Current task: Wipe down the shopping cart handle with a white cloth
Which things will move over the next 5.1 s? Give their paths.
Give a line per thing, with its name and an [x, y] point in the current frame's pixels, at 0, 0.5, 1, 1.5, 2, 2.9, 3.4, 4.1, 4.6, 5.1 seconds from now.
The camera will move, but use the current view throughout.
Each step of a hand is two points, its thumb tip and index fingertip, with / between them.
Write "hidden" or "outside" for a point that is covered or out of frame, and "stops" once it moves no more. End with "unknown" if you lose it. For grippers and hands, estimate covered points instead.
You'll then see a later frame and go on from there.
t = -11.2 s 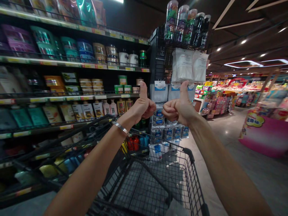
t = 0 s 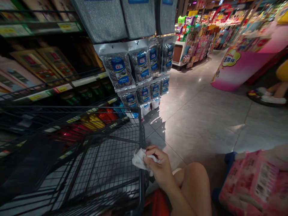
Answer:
black wire shopping cart: hidden hidden [84, 152] [84, 147] [64, 154] [5, 181] outside outside outside outside
white cloth: [141, 159] [147, 151] [159, 148] [154, 147] [149, 157] [126, 164] [118, 165] [116, 160] [120, 157] [129, 152]
right hand: [144, 158]/[145, 158] [150, 152]/[150, 152] [163, 150]/[164, 145] [154, 148]/[151, 143] [149, 146]/[148, 141] [127, 151]/[125, 148] [118, 156]/[118, 152] [118, 154]/[122, 144] [121, 159]/[117, 158] [128, 159]/[125, 155]

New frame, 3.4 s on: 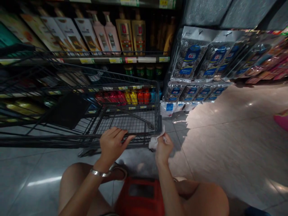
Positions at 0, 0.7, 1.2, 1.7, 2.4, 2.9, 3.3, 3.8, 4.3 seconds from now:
black wire shopping cart: [90, 111] [83, 111] [82, 114] [80, 116] [104, 116] [115, 115] [112, 116] [107, 120] [107, 122]
white cloth: [155, 141] [155, 136] [157, 135] [167, 137] [156, 137] [148, 134] [149, 134] [147, 125] [148, 108]
left hand: [134, 134]/[127, 134] [139, 130]/[132, 130] [139, 130]/[133, 130] [132, 140]/[125, 141] [114, 145]/[117, 139] [142, 144]/[136, 151] [140, 147]/[135, 152] [135, 154]/[131, 157] [133, 156]/[129, 161]
right hand: [159, 135]/[157, 131] [161, 133]/[163, 127] [158, 138]/[154, 135] [165, 142]/[163, 137] [159, 139]/[157, 133] [150, 136]/[147, 133] [151, 137]/[151, 132] [147, 129]/[147, 125] [148, 111]/[147, 104]

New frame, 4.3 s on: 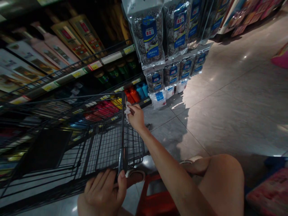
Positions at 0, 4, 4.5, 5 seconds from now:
white cloth: [128, 110] [135, 126] [140, 137] [132, 139]
right hand: [130, 114]/[125, 107] [135, 132]/[136, 131] [144, 138]/[143, 136] [134, 142]/[131, 141]

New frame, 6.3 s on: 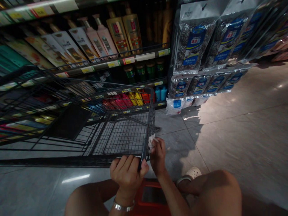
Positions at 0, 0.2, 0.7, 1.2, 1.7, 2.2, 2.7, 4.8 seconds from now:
black wire shopping cart: [90, 126] [91, 127] [90, 125] [89, 127] [87, 126] [79, 126] [74, 128] hidden
white cloth: [152, 142] [153, 141] [152, 145] [151, 148] [150, 151] [140, 147] [146, 147] [130, 149]
left hand: [144, 159]/[140, 169] [144, 159]/[139, 168] [144, 158]/[139, 169] [141, 160]/[136, 171] [137, 161]/[133, 169] [128, 159]/[124, 171] [123, 160]/[120, 172] unknown

